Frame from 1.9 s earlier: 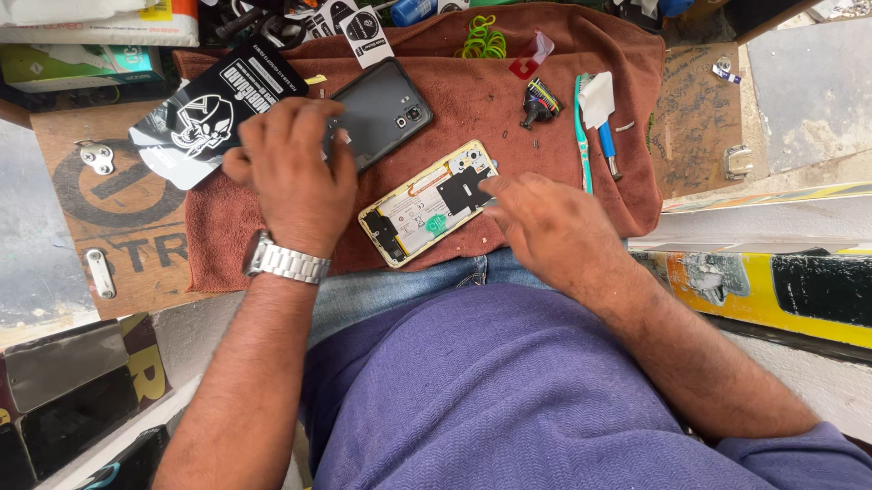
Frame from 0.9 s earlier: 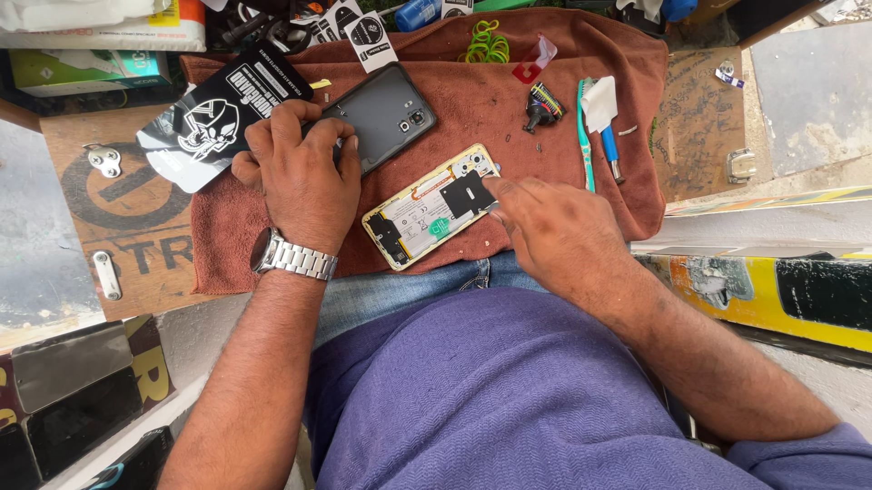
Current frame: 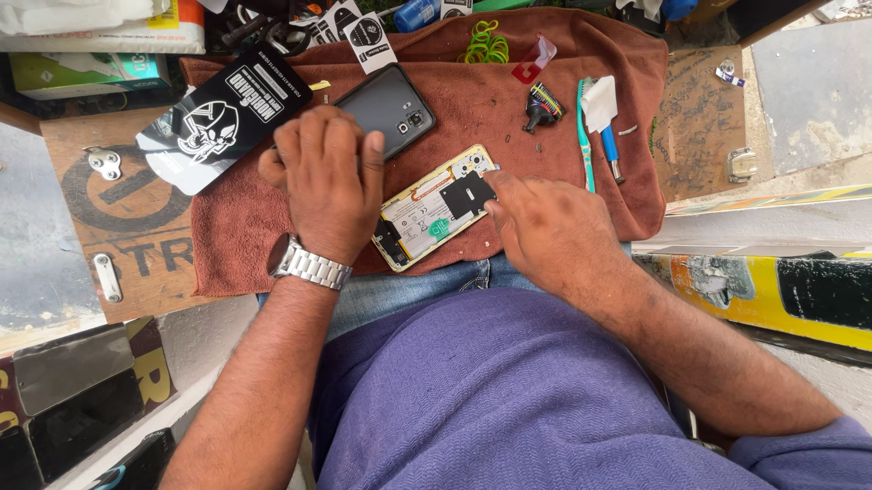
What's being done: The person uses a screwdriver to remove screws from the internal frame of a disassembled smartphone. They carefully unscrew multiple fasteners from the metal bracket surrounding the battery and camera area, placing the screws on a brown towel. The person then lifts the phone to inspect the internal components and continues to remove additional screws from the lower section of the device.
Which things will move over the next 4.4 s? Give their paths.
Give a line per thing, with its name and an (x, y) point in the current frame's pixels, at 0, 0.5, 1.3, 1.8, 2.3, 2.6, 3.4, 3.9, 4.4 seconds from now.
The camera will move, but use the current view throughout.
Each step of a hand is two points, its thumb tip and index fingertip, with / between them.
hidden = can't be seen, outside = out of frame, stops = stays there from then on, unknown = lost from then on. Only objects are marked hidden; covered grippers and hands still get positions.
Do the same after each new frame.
left hand: (377, 134)/(359, 131) (447, 197)/(448, 187) stops
right hand: (492, 208)/(489, 176) (493, 207)/(491, 172) (505, 226)/(472, 185) (505, 221)/(481, 192) (508, 229)/(467, 189) (493, 212)/(485, 178) (498, 230)/(483, 199) (504, 229)/(472, 193) (487, 218)/(484, 186)

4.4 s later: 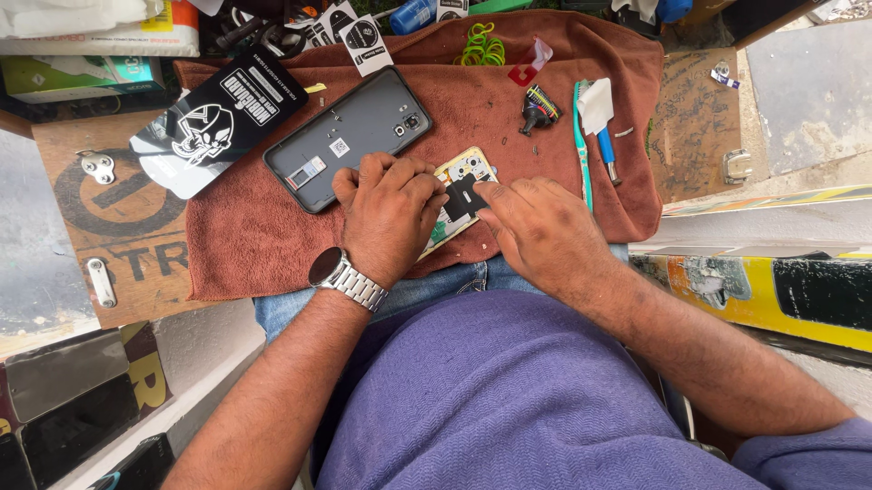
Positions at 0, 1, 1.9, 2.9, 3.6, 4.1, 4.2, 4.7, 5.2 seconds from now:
small gray precision screwdriver: hidden (505, 210) (499, 214) (536, 178) (511, 177) (508, 174) (508, 175) (504, 172) (502, 171)
left hand: (445, 201)/(440, 189) (457, 217)/(452, 206) (456, 222)/(461, 210) (462, 228)/(439, 169) (437, 185)/(423, 149) (330, 138)/(321, 132) (346, 155)/(335, 148) (354, 177)/(347, 159) (340, 163)/(335, 152)
right hand: (485, 221)/(482, 189) (505, 207)/(512, 194) (508, 228)/(494, 203) (538, 188)/(536, 160) (513, 172)/(518, 148) (519, 184)/(506, 139) (509, 172)/(509, 146) (503, 183)/(500, 137) (504, 183)/(497, 150)

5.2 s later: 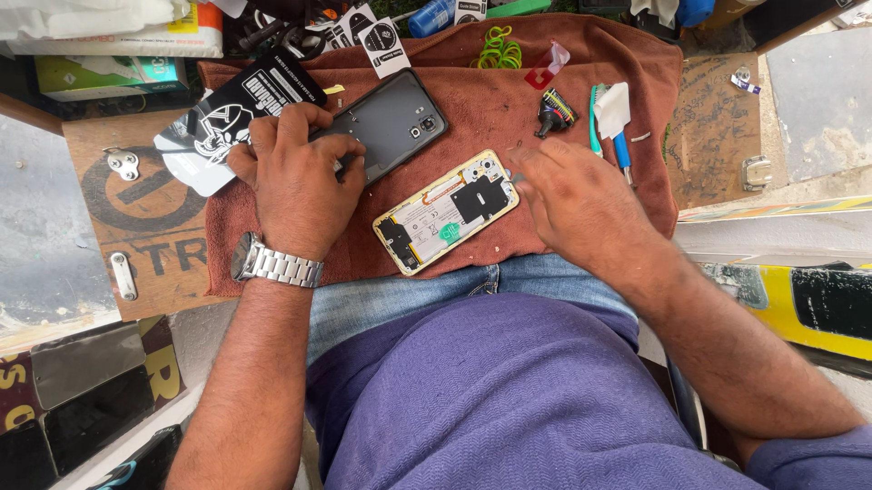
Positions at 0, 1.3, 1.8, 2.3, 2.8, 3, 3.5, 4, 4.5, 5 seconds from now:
small gray precision screwdriver: (518, 177) (523, 181) (521, 186) (519, 191) (517, 196) (513, 204) (496, 211) (501, 211) (533, 164) (533, 169)
left hand: (358, 167)/(353, 156) (354, 152)/(344, 147) (361, 177)/(355, 165) (362, 148)/(346, 147) (455, 213)/(447, 204) (463, 226)/(453, 214) (463, 228)/(452, 217) (460, 228)/(451, 216) (374, 169)/(370, 159) (360, 176)/(362, 161)
right hand: (520, 188)/(513, 155) (533, 195)/(526, 144) (524, 184)/(516, 147) (520, 181)/(517, 151) (519, 194)/(517, 168) (510, 200)/(509, 175) (506, 223)/(487, 191) (510, 225)/(493, 195) (540, 179)/(533, 150) (538, 179)/(531, 151)

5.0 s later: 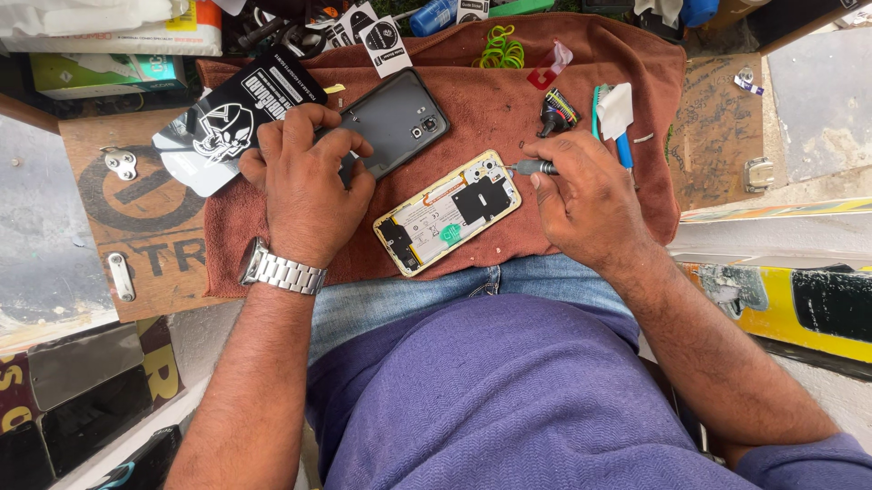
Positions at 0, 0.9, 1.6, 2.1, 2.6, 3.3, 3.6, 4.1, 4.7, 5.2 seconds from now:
small gray precision screwdriver: (533, 167) (519, 153) (511, 159) (525, 155) (510, 157) (514, 159) (510, 162) (516, 171) (496, 196) (505, 181)
left hand: (360, 174)/(361, 159) (362, 202)/(376, 191) (415, 178)/(399, 165) (440, 203)/(434, 195) (440, 204)/(435, 196) (439, 210)/(433, 202) (441, 206)/(435, 198) (444, 204)/(442, 194) (445, 214)/(447, 206) (434, 196)/(432, 160)
right hand: (538, 178)/(531, 149) (523, 164)/(512, 118) (519, 173)/(508, 123) (513, 155)/(517, 111) (511, 166)/(502, 123) (510, 172)/(506, 118) (508, 173)/(501, 133) (509, 174)/(510, 140) (490, 203)/(488, 168) (512, 193)/(498, 156)

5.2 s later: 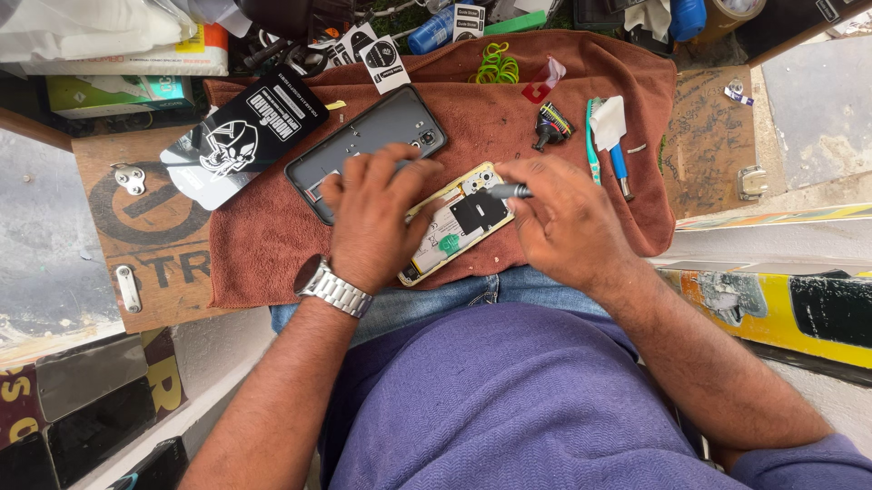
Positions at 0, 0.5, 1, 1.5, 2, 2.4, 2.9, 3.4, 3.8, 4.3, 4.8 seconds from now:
small gray precision screwdriver: (507, 191) (517, 183) (505, 180) (505, 181) (503, 182) (504, 180) (506, 177) (504, 178) (503, 178) (551, 157) hidden
left hand: (438, 206)/(435, 171) (357, 163)/(350, 139) (347, 163)/(343, 142) (356, 162)/(352, 151) (347, 151)/(342, 147) (352, 146)/(339, 149) (376, 164)/(353, 161) (371, 158)/(356, 157) (366, 152)/(357, 151) (378, 162)/(361, 159) (377, 170)/(362, 164)
right hand: (514, 202)/(499, 167) (520, 193)/(509, 160) (517, 190)/(499, 148) (507, 183)/(510, 166) (512, 193)/(496, 150) (498, 179)/(496, 150) (517, 183)/(502, 131) (500, 176)/(495, 141) (504, 187)/(490, 143) (536, 152)/(533, 136) (501, 241)/(477, 163)

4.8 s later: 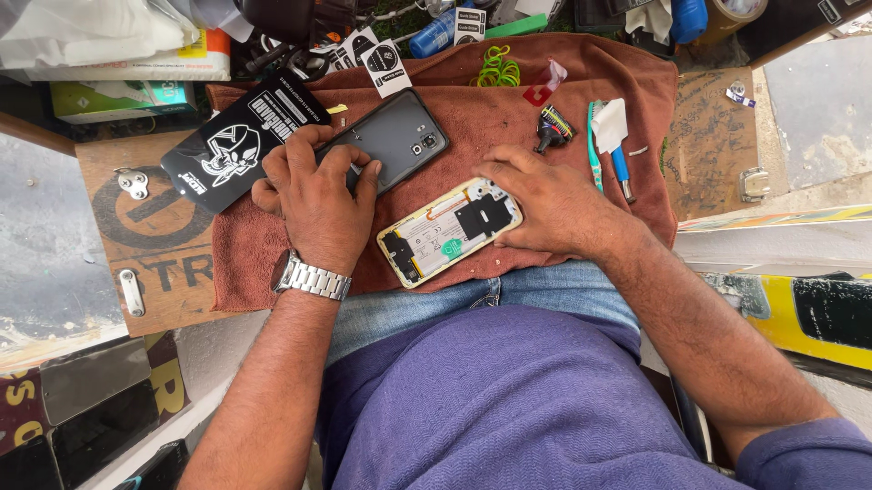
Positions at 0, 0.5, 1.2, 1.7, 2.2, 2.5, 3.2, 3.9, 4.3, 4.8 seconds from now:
opened smartphone with gold frame: (450, 230) (479, 220) (476, 223) (476, 223) (476, 223) (470, 223) (473, 217) (465, 222) stops
small gray precision screwdriver: hidden hidden (523, 177) (504, 194) (478, 205) (489, 198) (478, 179) (467, 184) (462, 188) (451, 187)
left hand: (376, 173)/(361, 167) (375, 170)/(361, 165) (461, 230)/(447, 221) (454, 222)/(438, 212) (442, 218)/(435, 207) (440, 249)/(426, 194) (433, 262)/(430, 186) (433, 263)/(431, 186) (434, 264)/(432, 187) (358, 172)/(358, 151)
right hand: (499, 242)/(474, 166) (523, 231)/(528, 168) (506, 158)/(548, 158) (496, 182)/(528, 177) (468, 218)/(478, 192) (473, 206)/(488, 186) (466, 188)/(475, 173) (461, 195)/(462, 183) (464, 201)/(455, 185) (454, 188)/(439, 141)

